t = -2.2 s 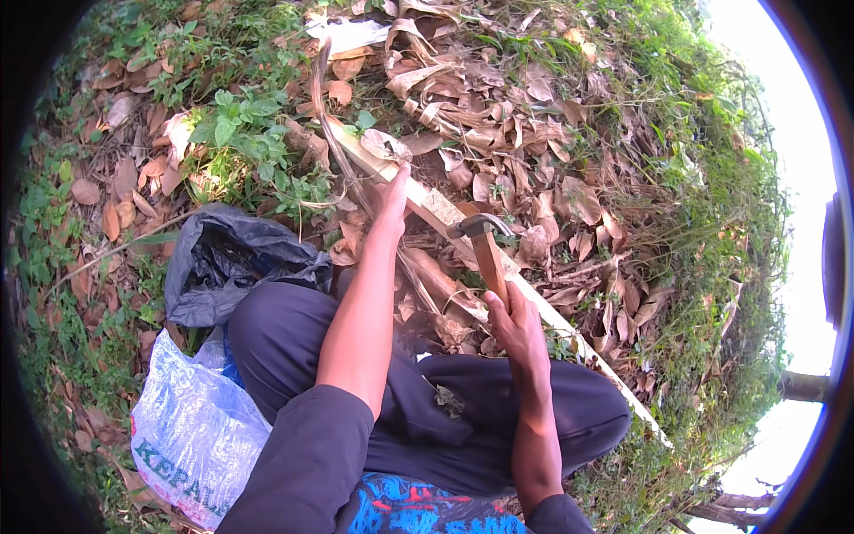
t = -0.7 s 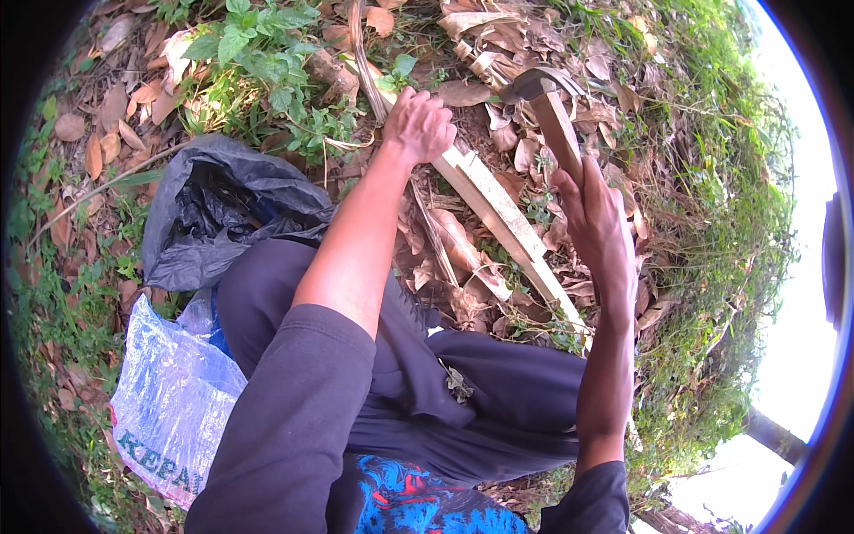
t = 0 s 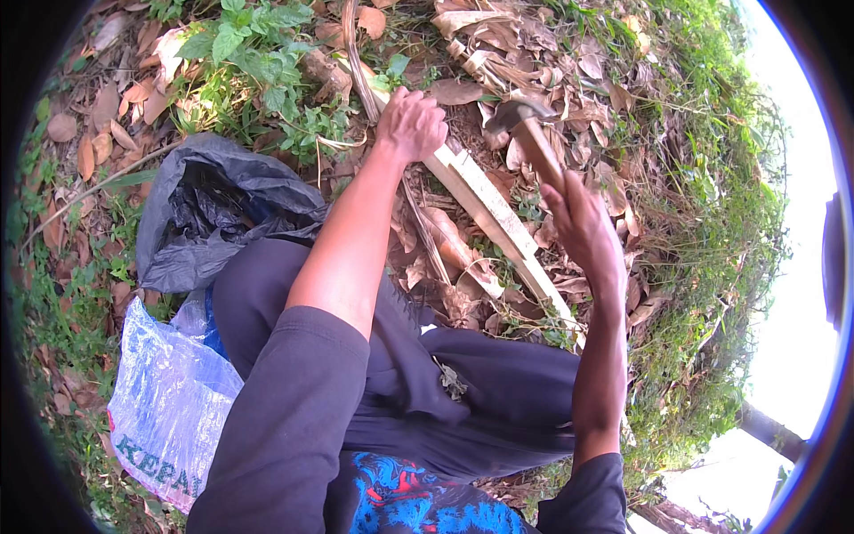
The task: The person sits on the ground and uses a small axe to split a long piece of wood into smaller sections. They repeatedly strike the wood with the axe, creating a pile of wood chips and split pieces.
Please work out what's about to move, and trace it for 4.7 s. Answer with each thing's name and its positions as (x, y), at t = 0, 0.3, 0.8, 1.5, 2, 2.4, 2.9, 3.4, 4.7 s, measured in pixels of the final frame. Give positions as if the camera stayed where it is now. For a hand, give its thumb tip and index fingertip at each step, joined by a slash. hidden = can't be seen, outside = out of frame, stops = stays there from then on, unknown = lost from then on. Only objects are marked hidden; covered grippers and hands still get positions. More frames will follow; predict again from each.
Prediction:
claw hammer with wooden handle: (544, 160) (526, 172) (554, 165) (524, 188) (540, 120) (542, 122) (511, 163) (536, 187) (506, 159)
right hand: (548, 186)/(563, 193) (535, 191)/(552, 198) (558, 185)/(570, 198) (545, 198)/(556, 208) (546, 141)/(561, 154) (546, 144)/(564, 156) (517, 180)/(537, 187) (540, 207)/(555, 215) (522, 180)/(529, 177)

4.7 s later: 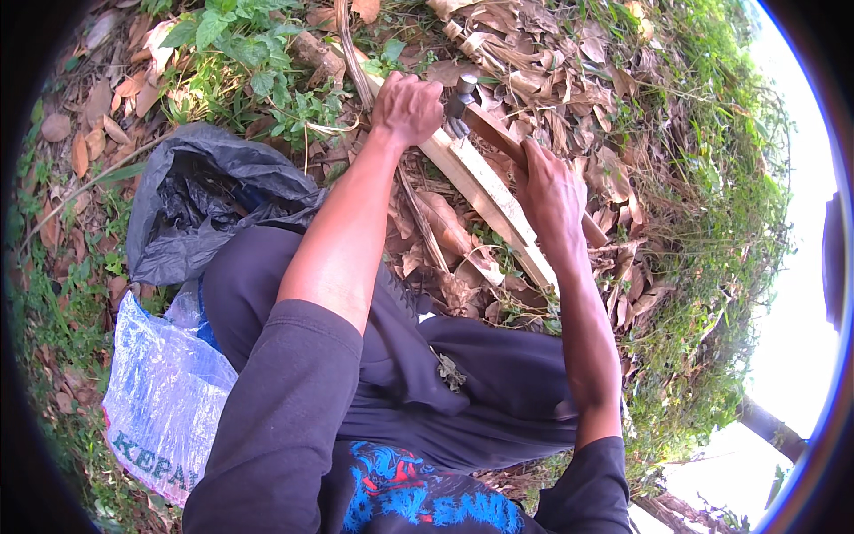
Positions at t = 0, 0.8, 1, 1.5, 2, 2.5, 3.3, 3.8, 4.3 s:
claw hammer with wooden handle: (504, 142) (505, 166) (501, 170) (495, 181) (510, 170) (565, 177) (585, 142) (580, 139) (554, 146)
long pale wooden strip: (518, 239) (515, 238) (509, 234) (491, 221) (493, 215) (520, 240) stops
right hand: (521, 163)/(528, 160) (520, 198)/(532, 191) (517, 205)/(526, 202) (501, 219)/(515, 217) (504, 202)/(522, 198) (557, 195)/(554, 205) (577, 168)/(580, 185) (574, 163)/(571, 185) (549, 174)/(554, 192)

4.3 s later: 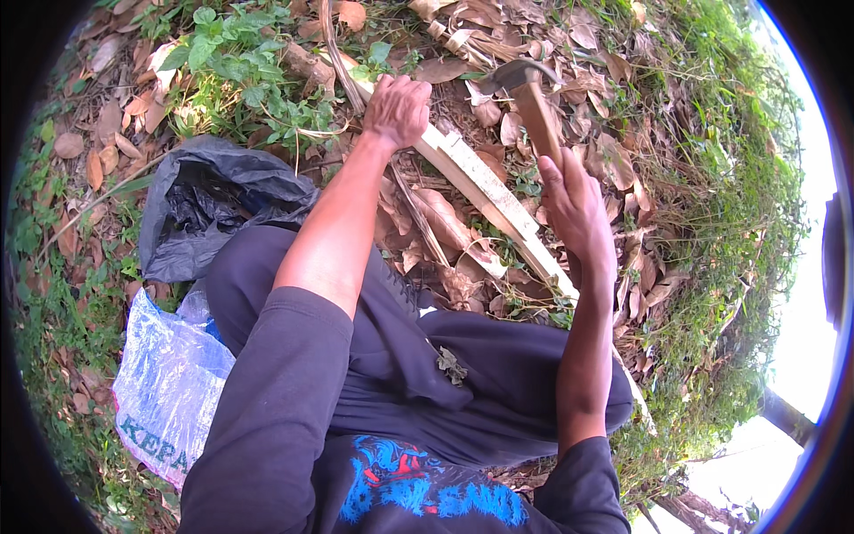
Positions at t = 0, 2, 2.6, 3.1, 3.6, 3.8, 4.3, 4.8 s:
claw hammer with wooden handle: (543, 133) (554, 141) (569, 118) (551, 138) (528, 142) (491, 142) (411, 147) (434, 129)
long pale wooden strip: (520, 235) (522, 235) (521, 236) (535, 254) (530, 247) (554, 262) (516, 235) (516, 239)
left hand: (421, 102)/(420, 104) (420, 104)/(419, 105) (416, 98)/(415, 101) (412, 91)/(407, 93) (423, 68)/(415, 63) (478, 115)/(466, 137) (422, 144)/(403, 139) (442, 133)/(424, 116)
right hand: (539, 161)/(548, 180) (555, 164)/(564, 182) (556, 143)/(559, 162) (541, 166)/(542, 175) (524, 172)/(522, 174) (494, 189)/(494, 184) (470, 209)/(502, 189) (481, 205)/(499, 192)

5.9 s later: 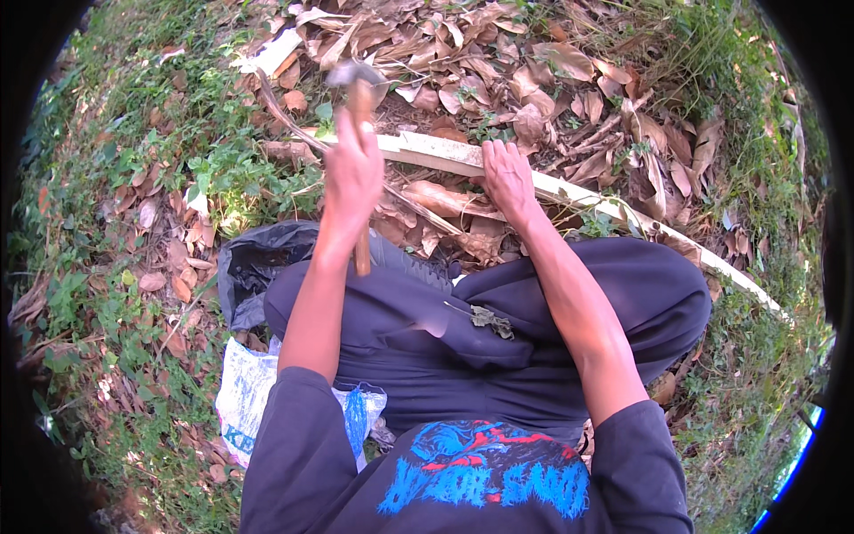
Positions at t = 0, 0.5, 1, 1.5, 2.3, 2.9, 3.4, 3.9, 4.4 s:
claw hammer with wooden handle: (360, 123) (385, 152) (376, 114) (340, 88) (358, 96) (334, 88) (357, 110) (383, 154) (380, 125)
left hand: (364, 120)/(356, 114) (385, 150)/(372, 134) (379, 118)/(366, 107) (356, 97)/(342, 86) (363, 102)/(354, 97) (359, 104)/(345, 98) (364, 111)/(348, 103) (380, 141)/(368, 134) (382, 127)/(369, 120)

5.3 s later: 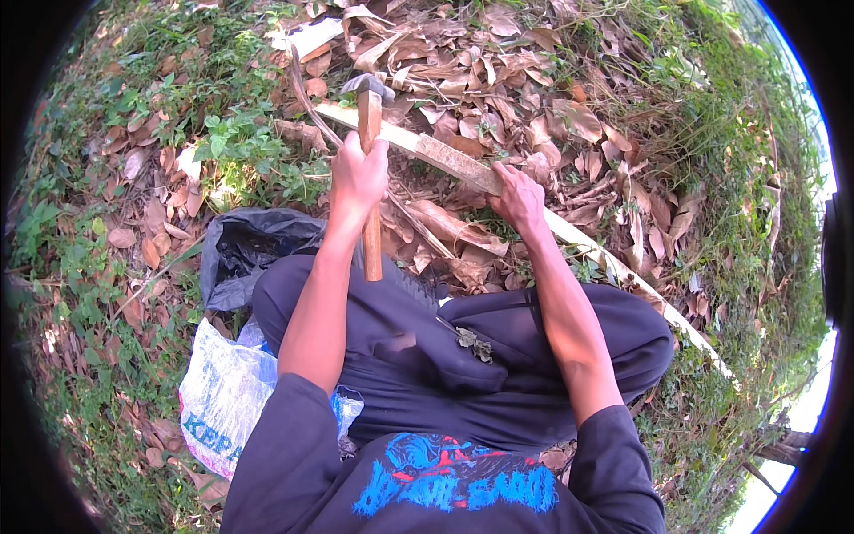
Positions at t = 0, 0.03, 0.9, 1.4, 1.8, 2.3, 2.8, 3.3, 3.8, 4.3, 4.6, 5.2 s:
claw hammer with wooden handle: (370, 133) (373, 134) (386, 128) (372, 109) (380, 107) (366, 99) (392, 129) (405, 149) (420, 163) (412, 137) (406, 159) (394, 105)
left hand: (381, 139)/(375, 150) (382, 141)/(376, 154) (397, 141)/(387, 153) (395, 127)/(392, 138) (398, 123)/(392, 136) (390, 117)/(389, 128) (405, 143)/(395, 151) (407, 151)/(397, 156) (419, 167)/(406, 173) (412, 142)/(400, 152) (411, 155)/(398, 161) (404, 119)/(397, 133)
right hand: (488, 195)/(495, 168) (487, 196)/(495, 169) (482, 202)/(518, 191) (481, 202)/(512, 188) (482, 201)/(513, 189) (480, 203)/(510, 184) (481, 202)/(510, 184) (482, 202)/(514, 189) stops

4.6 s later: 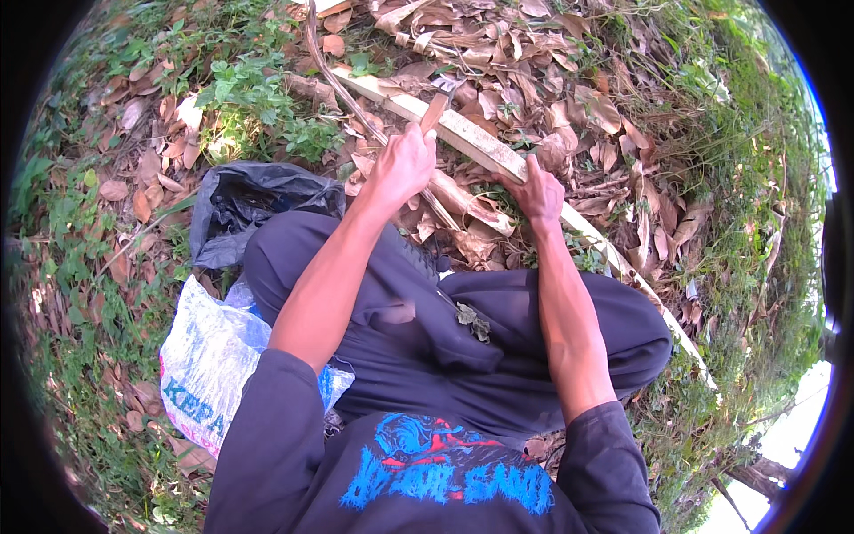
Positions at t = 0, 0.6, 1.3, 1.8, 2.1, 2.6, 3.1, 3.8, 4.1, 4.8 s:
claw hammer with wooden handle: (427, 123) (425, 65) (438, 124) (437, 85) (439, 130) (438, 99) (418, 50) (431, 116) (428, 119) (435, 57)
left hand: (433, 119)/(418, 124) (435, 80)/(423, 95) (441, 126)/(425, 134) (440, 96)/(427, 110) (438, 132)/(422, 138) (437, 103)/(425, 115) (436, 68)/(429, 89) (432, 113)/(416, 125) (429, 114)/(418, 125) (449, 83)/(433, 97)

